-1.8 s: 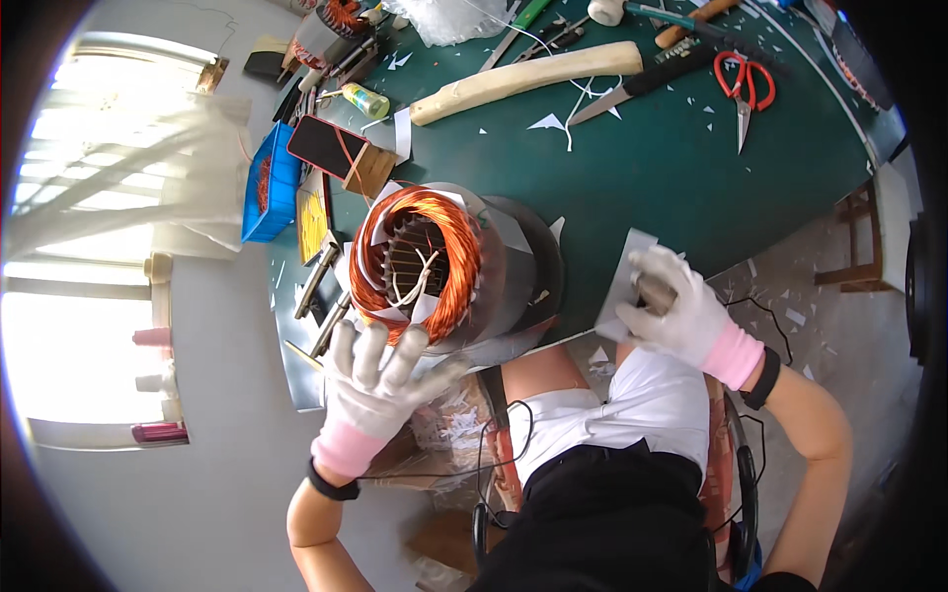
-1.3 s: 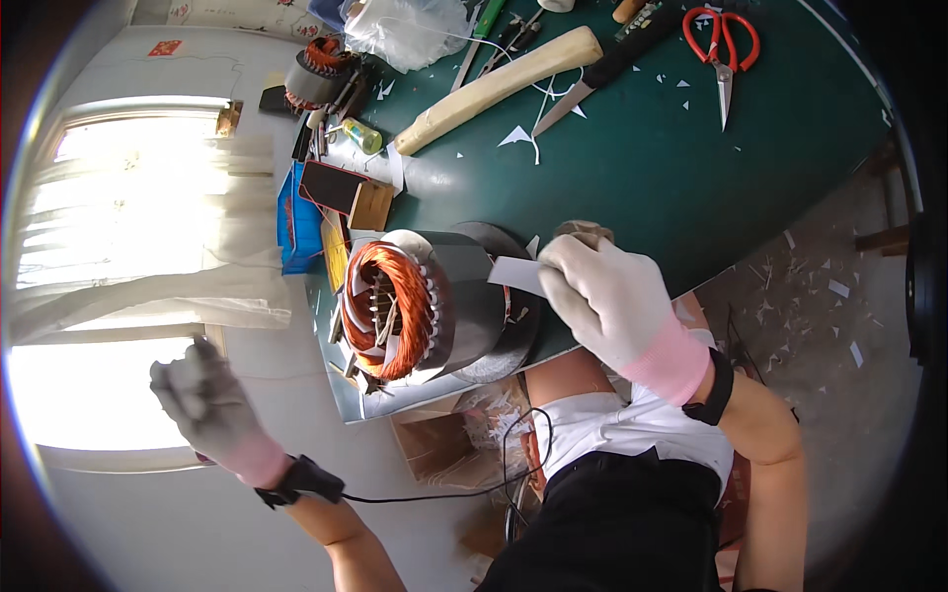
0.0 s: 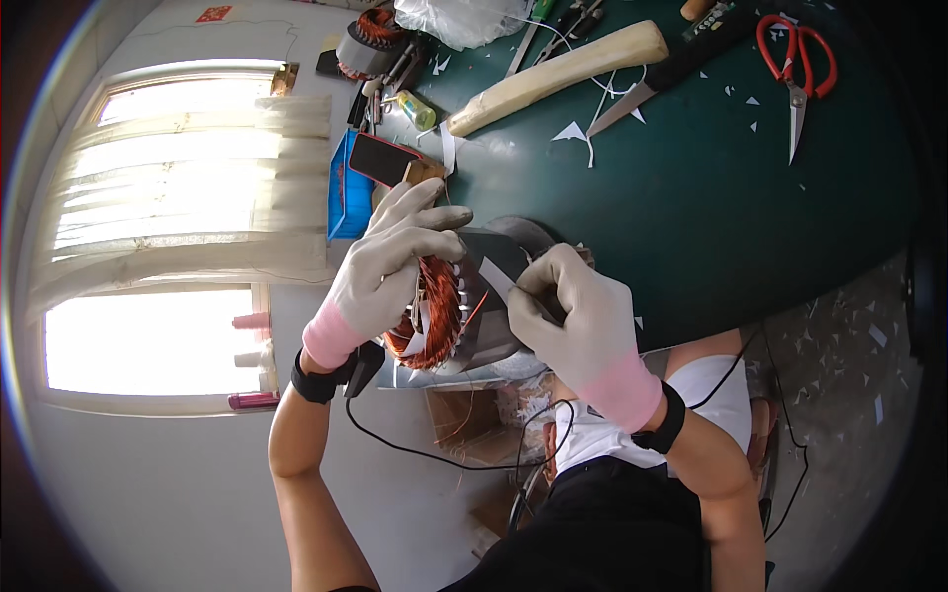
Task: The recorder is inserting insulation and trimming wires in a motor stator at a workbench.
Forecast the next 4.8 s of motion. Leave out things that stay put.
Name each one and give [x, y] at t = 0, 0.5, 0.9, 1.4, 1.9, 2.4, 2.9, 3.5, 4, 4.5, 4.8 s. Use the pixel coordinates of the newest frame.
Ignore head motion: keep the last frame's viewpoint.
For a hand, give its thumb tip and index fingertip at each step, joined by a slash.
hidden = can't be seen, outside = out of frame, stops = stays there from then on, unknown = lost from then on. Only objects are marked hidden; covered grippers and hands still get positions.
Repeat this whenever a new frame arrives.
motor stator with copper windings: [456, 299] [452, 299] [444, 295] [472, 286] [462, 292] [461, 297] [466, 296] [459, 297] stops
white insulation paper strip: [499, 281] [475, 288] [461, 244] [447, 220] hidden hidden hidden hidden [401, 241] [617, 215] [613, 227]
left hand: [401, 272]/[445, 258] [408, 264]/[446, 265] [420, 327]/[421, 285] [421, 249]/[436, 208] [396, 239]/[430, 209] [411, 239]/[429, 213] [413, 240]/[431, 212] [411, 238]/[428, 211] [394, 230]/[414, 188] [378, 231]/[404, 183] [385, 258]/[406, 217]
right hand: [510, 298]/[529, 295] [491, 307]/[507, 303] [474, 259]/[493, 260] [452, 217]/[464, 215] [416, 215]/[432, 202] [423, 224]/[427, 212] [441, 224]/[445, 210] [437, 223]/[444, 209] [419, 218]/[426, 195] [645, 250]/[659, 238] [656, 340]/[638, 258]

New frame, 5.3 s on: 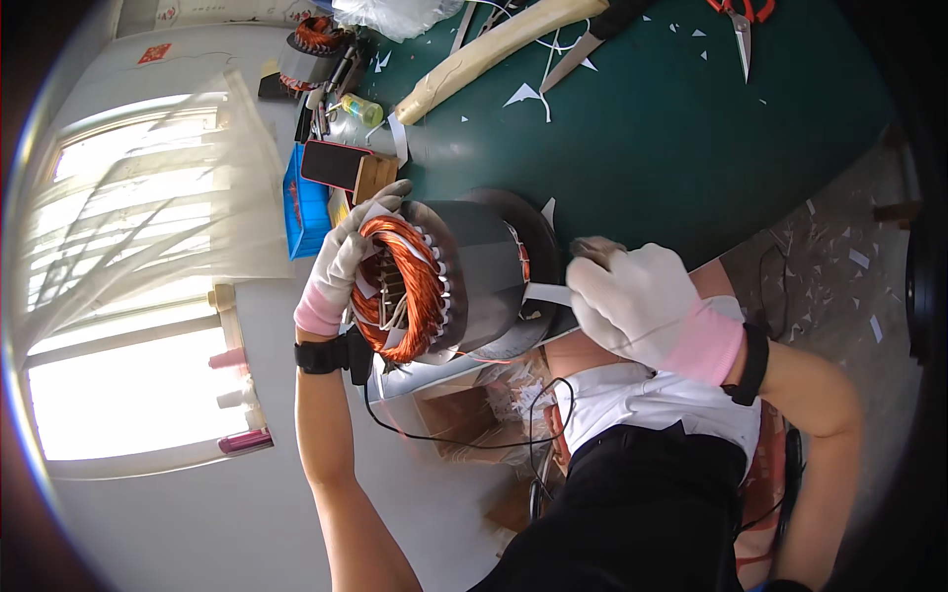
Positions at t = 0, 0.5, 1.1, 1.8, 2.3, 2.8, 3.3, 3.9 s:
white insulation paper strip: [550, 295] [455, 273] [459, 275] [457, 308] [464, 301] [459, 279] [481, 271] [461, 272]
left hand: [353, 237]/[394, 190] [358, 236]/[392, 198] [353, 237]/[387, 205] [368, 245]/[404, 192] [352, 231]/[385, 205] [343, 241]/[383, 226] [340, 267]/[347, 242] [381, 260]/[421, 252]
right hand: [579, 305]/[585, 292] [483, 274]/[496, 269] [485, 277]/[499, 281] [486, 314]/[501, 310] [490, 309]/[506, 309] [485, 288]/[500, 287] [503, 284]/[517, 283] [487, 291]/[497, 284]

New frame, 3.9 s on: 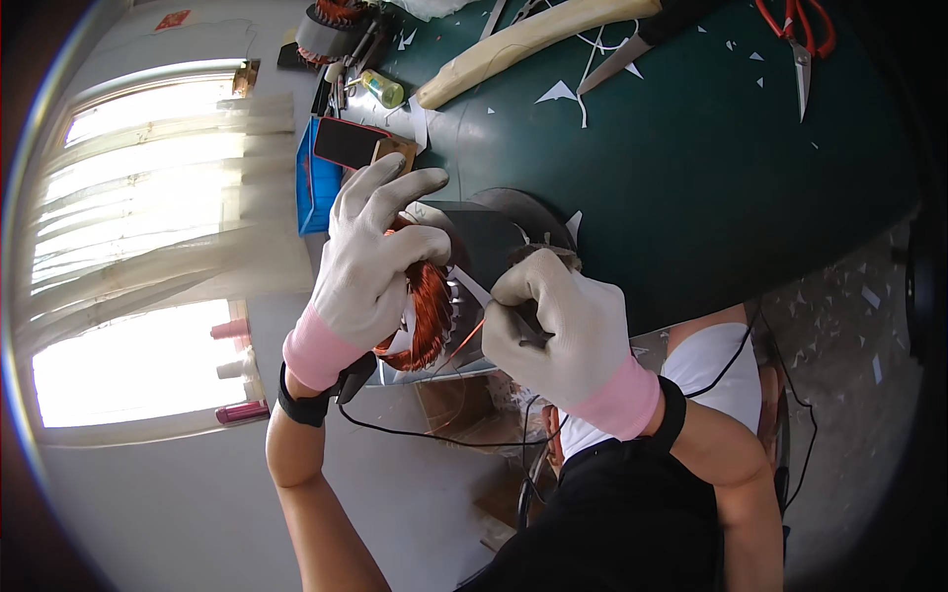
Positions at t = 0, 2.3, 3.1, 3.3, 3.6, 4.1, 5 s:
white insulation paper strip: [471, 287] [516, 361] hidden hidden hidden [481, 303] [469, 299]
left hand: [388, 262]/[431, 258] [361, 268]/[360, 231] [402, 342]/[396, 287] [399, 340]/[395, 281] [411, 326]/[388, 261] [402, 285]/[438, 278] [411, 273]/[443, 263]
right hand: [496, 308]/[507, 304] [539, 370]/[541, 361] [522, 336]/[519, 319] [533, 352]/[523, 338] [527, 347]/[521, 328] [498, 331]/[524, 332] [489, 314]/[501, 323]

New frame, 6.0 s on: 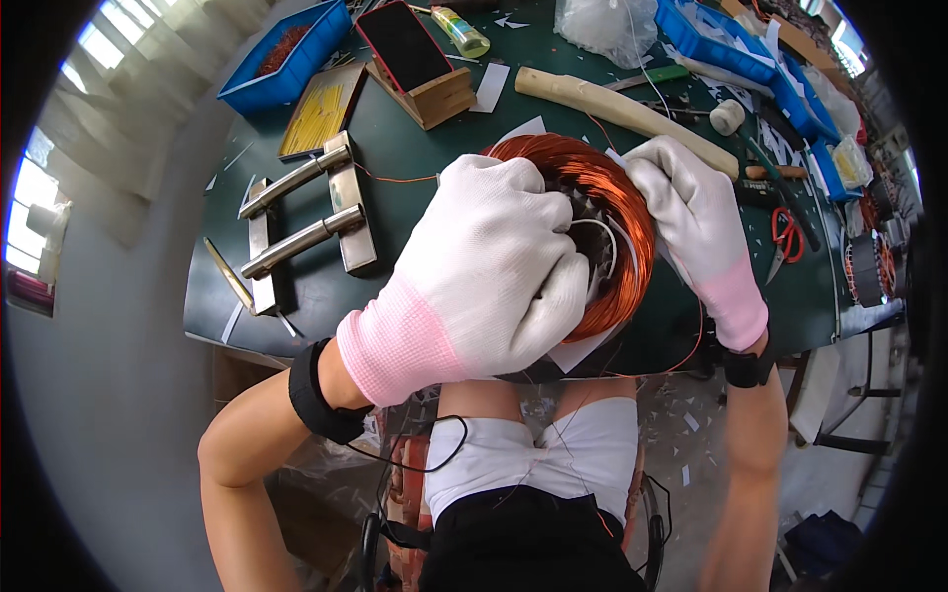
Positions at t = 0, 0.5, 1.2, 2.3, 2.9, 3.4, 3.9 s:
motor stator with copper windings: [560, 244] [549, 250] [544, 245] [540, 247] [540, 254] [539, 253] [520, 255]
white insulation paper strip: [662, 237] [654, 214] [641, 180] [554, 140] [567, 145] [555, 142] hidden
left hand: [543, 280]/[531, 276] [540, 147]/[563, 134] [536, 122]/[559, 127] [534, 144]/[553, 120] [526, 141]/[545, 115] [535, 143]/[553, 124] [513, 129]/[528, 120]
right hand: [641, 165]/[635, 174] [620, 141]/[616, 141] [630, 142]/[630, 152] [592, 143]/[614, 136] [601, 148]/[618, 140] [584, 150]/[594, 133] [645, 197]/[635, 174]

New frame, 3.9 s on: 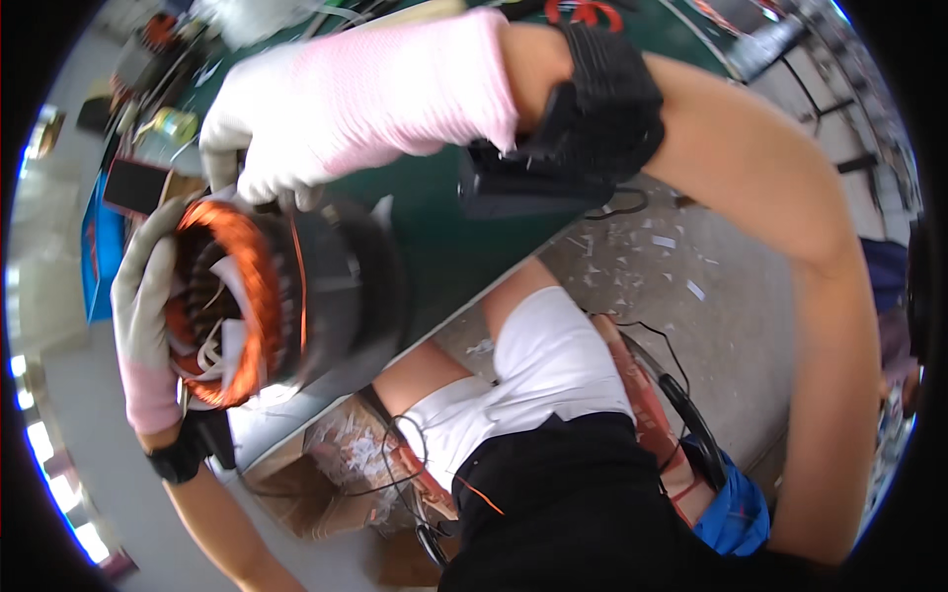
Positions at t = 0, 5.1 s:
right hand: [267, 178]/[265, 156] [563, 210]/[557, 214]

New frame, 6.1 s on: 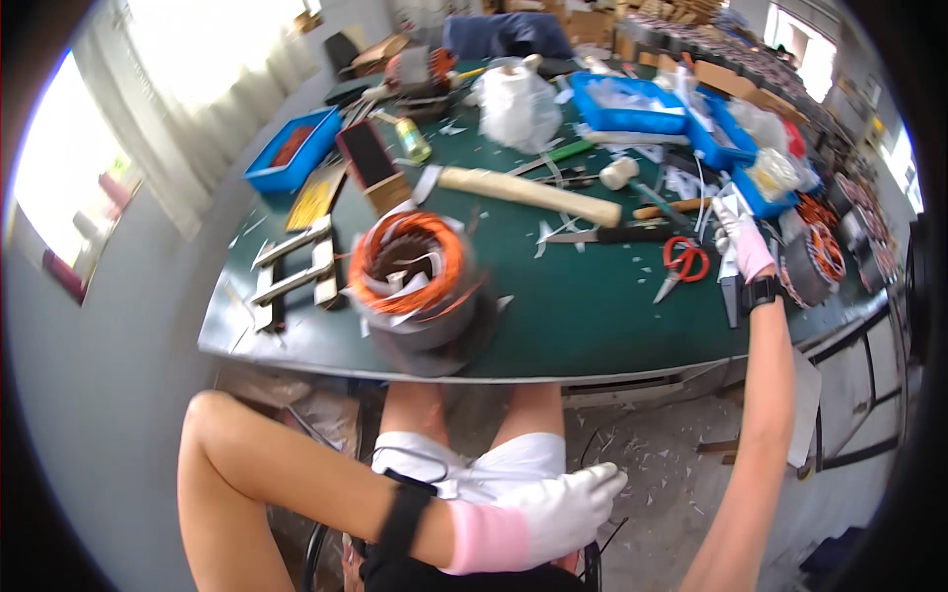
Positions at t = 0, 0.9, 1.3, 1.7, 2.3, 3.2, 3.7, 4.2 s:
white insulation paper strip: hidden [512, 196] [520, 267] [455, 288] [457, 285] [453, 296] [446, 264] [466, 289]
left hand: [570, 525]/[593, 495] [207, 190]/[249, 181] [407, 210]/[413, 216] [430, 216]/[418, 211] [395, 204]/[395, 210] [398, 254]/[420, 271] [373, 303]/[397, 272] [406, 258]/[422, 192]
right hand: [711, 202]/[716, 212] [508, 186]/[506, 189] [534, 272]/[526, 269] [468, 296]/[473, 306] [473, 291]/[474, 297] [451, 313]/[479, 319] [452, 284]/[462, 286] [455, 234]/[463, 236]

